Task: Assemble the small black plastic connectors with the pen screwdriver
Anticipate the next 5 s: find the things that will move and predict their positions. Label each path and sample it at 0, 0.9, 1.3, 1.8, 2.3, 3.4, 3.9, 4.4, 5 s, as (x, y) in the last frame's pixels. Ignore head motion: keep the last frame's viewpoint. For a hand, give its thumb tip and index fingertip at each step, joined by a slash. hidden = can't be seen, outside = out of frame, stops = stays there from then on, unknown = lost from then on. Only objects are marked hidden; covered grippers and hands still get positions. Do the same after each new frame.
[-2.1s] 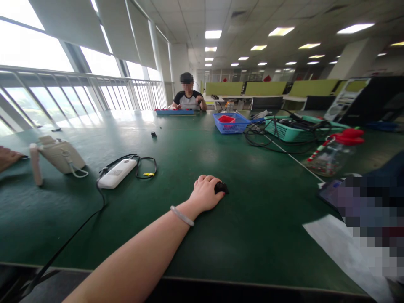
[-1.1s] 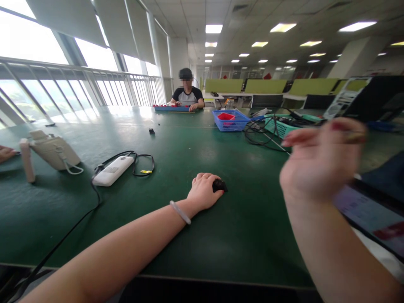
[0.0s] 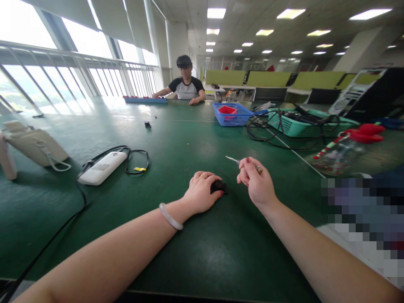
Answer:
pen screwdriver: (243, 164) (242, 190) (226, 214) (244, 186) (247, 182) (248, 182) (248, 178) (245, 175) (245, 176)
right hand: (246, 157)/(240, 169) (237, 183)/(236, 195) (211, 219)/(225, 215) (236, 176)/(237, 192) (245, 168)/(240, 186) (247, 167)/(241, 184) (249, 162)/(243, 180) (248, 157)/(245, 172) (248, 157)/(248, 173)

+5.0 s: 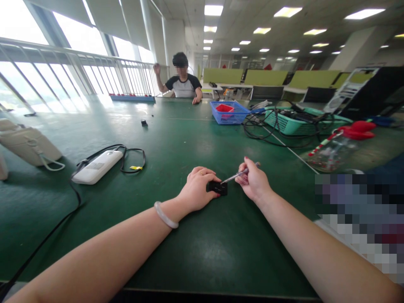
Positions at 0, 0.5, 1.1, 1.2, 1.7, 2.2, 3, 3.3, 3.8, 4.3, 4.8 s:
pen screwdriver: (241, 173) (241, 177) (241, 174) (240, 174) (242, 178) (231, 185) (235, 177) (253, 169) (250, 170) (249, 171) (249, 173)
black plastic connector housing: (217, 188) (218, 189) (215, 186) (215, 186) (216, 186) (216, 186) (217, 183) (216, 185) (217, 185) (219, 226) (122, 233)
small black connector insert with metal terminals: hidden (224, 196) (227, 205) (227, 205) (227, 205) (227, 205) (227, 205) (227, 205) (227, 205) (227, 228) (134, 230)
flat black connector cover: hidden hidden hidden hidden hidden hidden hidden (206, 178) (197, 194) (184, 215) hidden
left hand: (218, 194)/(221, 182) (216, 194)/(223, 183) (218, 192)/(214, 180) (217, 192)/(214, 181) (217, 194)/(215, 181) (217, 194)/(214, 181) (217, 187)/(219, 174) (203, 177)/(210, 166) (218, 188)/(219, 171) (229, 240)/(230, 226) (122, 240)/(135, 225)
right hand: (243, 155)/(244, 170) (242, 155)/(246, 172) (238, 159)/(237, 177) (234, 161)/(235, 178) (237, 164)/(238, 184) (221, 179)/(227, 193) (228, 167)/(230, 184) (261, 151)/(250, 169) (256, 152)/(247, 168) stops

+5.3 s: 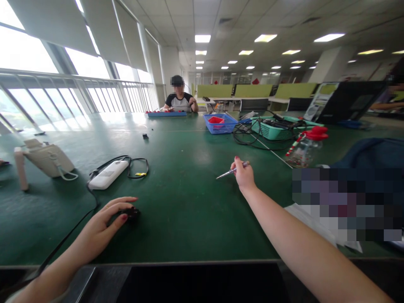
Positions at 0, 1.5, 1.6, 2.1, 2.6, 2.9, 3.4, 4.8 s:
pen screwdriver: (233, 171) (231, 172) (231, 172) (231, 172) (231, 172) (231, 171) (225, 164) (217, 179)
black plastic connector housing: (129, 216) (131, 222) (131, 222) (132, 222) (131, 221) (131, 224) (204, 186) (203, 180)
flat black connector cover: hidden (119, 211) (129, 216) (132, 218) (131, 217) (130, 221) (204, 183) hidden
left hand: (129, 213)/(134, 207) (112, 218)/(124, 199) (120, 222)/(134, 204) (129, 225)/(141, 208) (129, 224)/(139, 208) (129, 228)/(138, 212) (204, 188)/(208, 178) (207, 183)/(207, 177)
right hand: (236, 156)/(232, 170) (232, 158)/(229, 170) (232, 158)/(229, 171) (231, 158)/(229, 171) (232, 158)/(229, 171) (231, 158)/(228, 171) (220, 164)/(221, 165) (216, 180)/(215, 181)

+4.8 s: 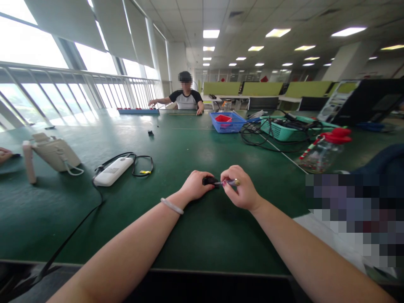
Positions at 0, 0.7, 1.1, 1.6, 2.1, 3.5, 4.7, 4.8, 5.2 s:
pen screwdriver: (226, 183) (212, 196) (219, 189) (228, 175) (230, 175) (232, 171) (245, 172) (240, 171) (227, 176)
right hand: (225, 183)/(224, 184) (213, 200)/(209, 200) (213, 189)/(213, 191) (226, 174)/(225, 177) (231, 172)/(230, 176) (236, 163)/(236, 166) (249, 163)/(248, 167) (242, 164)/(242, 170) (222, 175)/(224, 178)

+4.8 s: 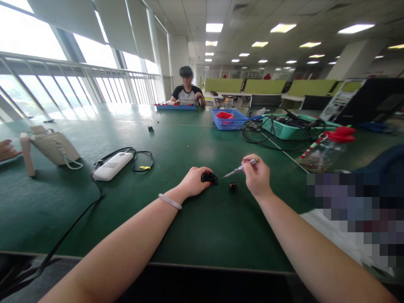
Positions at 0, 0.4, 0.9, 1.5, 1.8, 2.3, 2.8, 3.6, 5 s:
pen screwdriver: (241, 168) (228, 173) (230, 169) (220, 182) (220, 177) (223, 171) (228, 169) (243, 175) (249, 174)
black plastic connector housing: (210, 178) (209, 179) (209, 179) (208, 177) (208, 177) (209, 178) (210, 175) (210, 178) (226, 186)
left hand: (209, 183)/(212, 173) (210, 184)/(212, 173) (209, 184)/(212, 173) (211, 183)/(212, 175) (211, 183)/(212, 175) (211, 185)/(211, 174) (209, 177)/(214, 168) (207, 174)/(204, 169) (237, 191)/(230, 178)
right hand: (244, 161)/(243, 167) (223, 172)/(224, 175) (231, 164)/(231, 167) (218, 182)/(216, 182) (217, 177)/(217, 179) (223, 169)/(222, 172) (227, 166)/(227, 169) (245, 162)/(245, 168) (259, 158)/(260, 165)

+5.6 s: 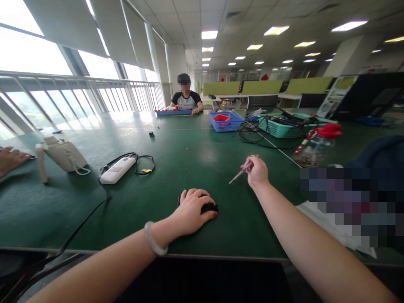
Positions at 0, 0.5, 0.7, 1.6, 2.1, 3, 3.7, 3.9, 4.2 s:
black plastic connector housing: (208, 209) (139, 214) (136, 212) (135, 206) (135, 206) (137, 206) (132, 214) stops
small black connector insert with metal terminals: (215, 209) (148, 213) (145, 211) (118, 198) (120, 199) (133, 202) (132, 210) (133, 210) (129, 207)
flat black connector cover: (180, 199) hidden hidden (121, 208) (121, 208) hidden hidden hidden (120, 212)
left hand: (216, 213)/(215, 207) (146, 216)/(149, 210) (143, 214)/(146, 207) (122, 200)/(124, 190) (126, 202)/(124, 193) (138, 203)/(140, 193) (128, 213)/(136, 200) (129, 214)/(137, 201) (119, 209)/(129, 195)

